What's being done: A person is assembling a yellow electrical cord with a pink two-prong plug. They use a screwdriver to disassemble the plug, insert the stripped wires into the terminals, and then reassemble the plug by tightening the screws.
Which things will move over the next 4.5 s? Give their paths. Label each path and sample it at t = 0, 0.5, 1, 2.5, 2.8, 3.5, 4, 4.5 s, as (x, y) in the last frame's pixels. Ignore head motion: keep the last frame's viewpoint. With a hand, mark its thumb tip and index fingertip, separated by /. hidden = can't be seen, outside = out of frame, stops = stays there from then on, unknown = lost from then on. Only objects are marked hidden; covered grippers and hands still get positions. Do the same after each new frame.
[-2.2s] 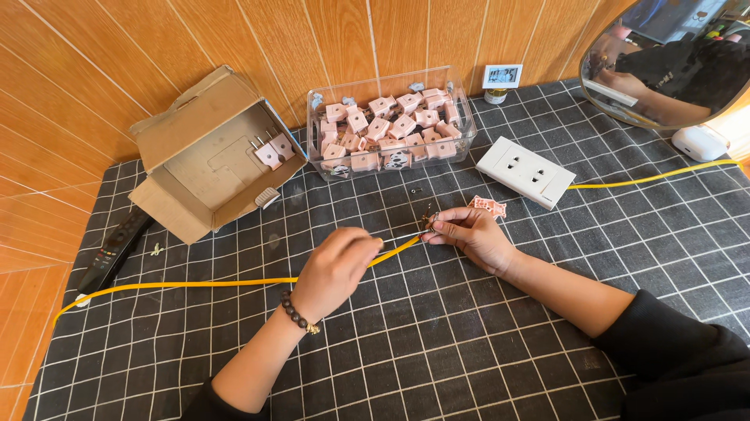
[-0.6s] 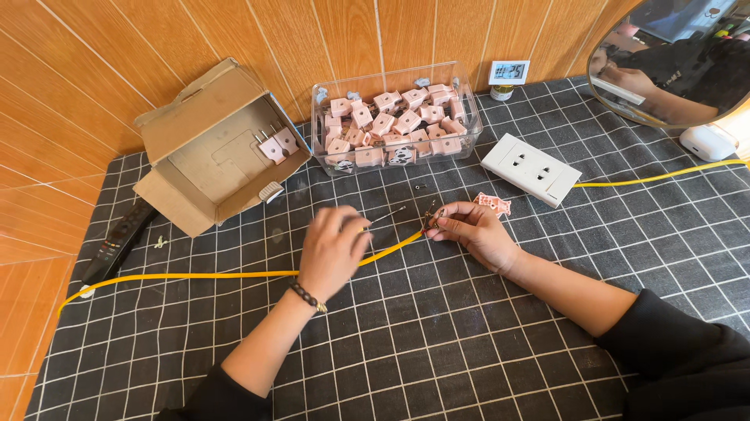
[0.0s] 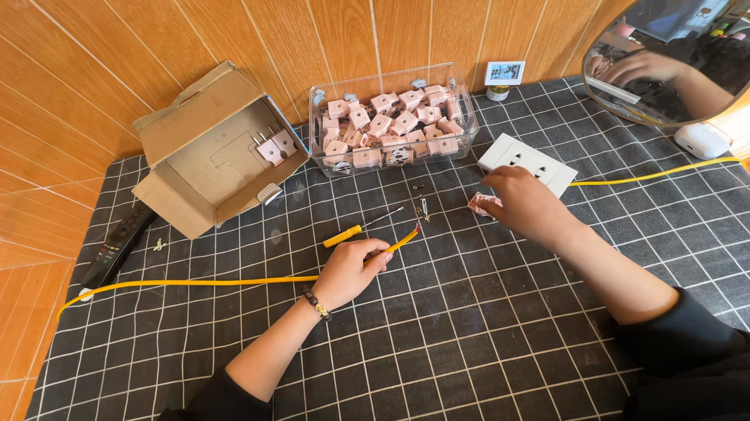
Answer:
yellow electrical cord: (252, 281) (253, 281) (254, 288) (259, 297) (259, 305) stops
pink plug base half: (480, 205) (477, 210) (447, 225) (440, 227) (439, 226) (432, 237) (432, 239) (425, 247)
left hand: (386, 255)/(393, 251) (386, 255)/(395, 251) (391, 257)/(404, 239) (398, 264)/(414, 246) (403, 275)/(421, 256) (409, 268)/(426, 250) (414, 279)/(428, 240) (405, 266)/(412, 249)
right hand: (483, 202)/(483, 185) (484, 211)/(487, 204) (436, 219)/(431, 217) (441, 219)/(424, 216) (443, 218)/(425, 213) (427, 238)/(416, 231) (427, 240)/(415, 234) (419, 251)/(409, 239)

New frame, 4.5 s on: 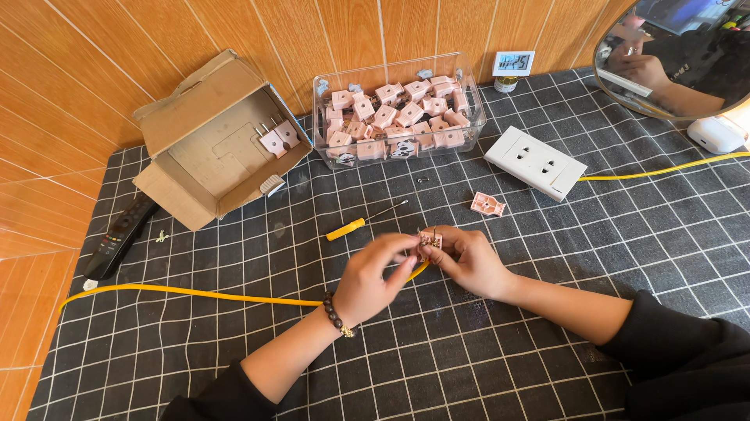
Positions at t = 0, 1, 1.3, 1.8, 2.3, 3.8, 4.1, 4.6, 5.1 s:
yellow electrical cord: (258, 299) (260, 294) (260, 292) (253, 294) (237, 295) (259, 292) (258, 295) (335, 306) (340, 305)
pink plug base half: (430, 242) (434, 233) (436, 228) hidden hidden (439, 229) (438, 230) (432, 241) (431, 240)
pink plug cover half: (487, 205) (487, 205) (487, 205) (497, 204) hidden (438, 226) (437, 228) (433, 238) (431, 238)
left hand: (410, 261)/(418, 244) (419, 267)/(424, 253) (410, 268)/(428, 252) (492, 220)/(492, 221) (512, 203)/(509, 202) (419, 244)/(437, 236) (411, 243)/(435, 238) (427, 186)/(432, 181) (430, 187)/(424, 183)
right hand: (424, 246)/(414, 234) (426, 233)/(415, 226) (431, 225)/(420, 222) (470, 213)/(469, 212) (424, 247)/(427, 255) (433, 242)/(422, 219) (428, 245)/(419, 221) (424, 246)/(416, 237) (422, 248)/(414, 237)

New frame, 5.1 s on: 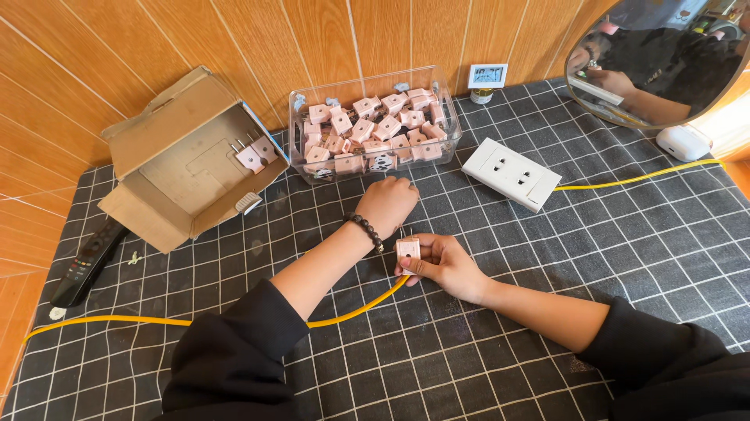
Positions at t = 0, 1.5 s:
yellow electrical cord: (316, 324) (236, 312)
left hand: (408, 199)/(402, 195) (401, 252)/(401, 245)
right hand: (399, 262)/(392, 250) (402, 261)/(401, 221)

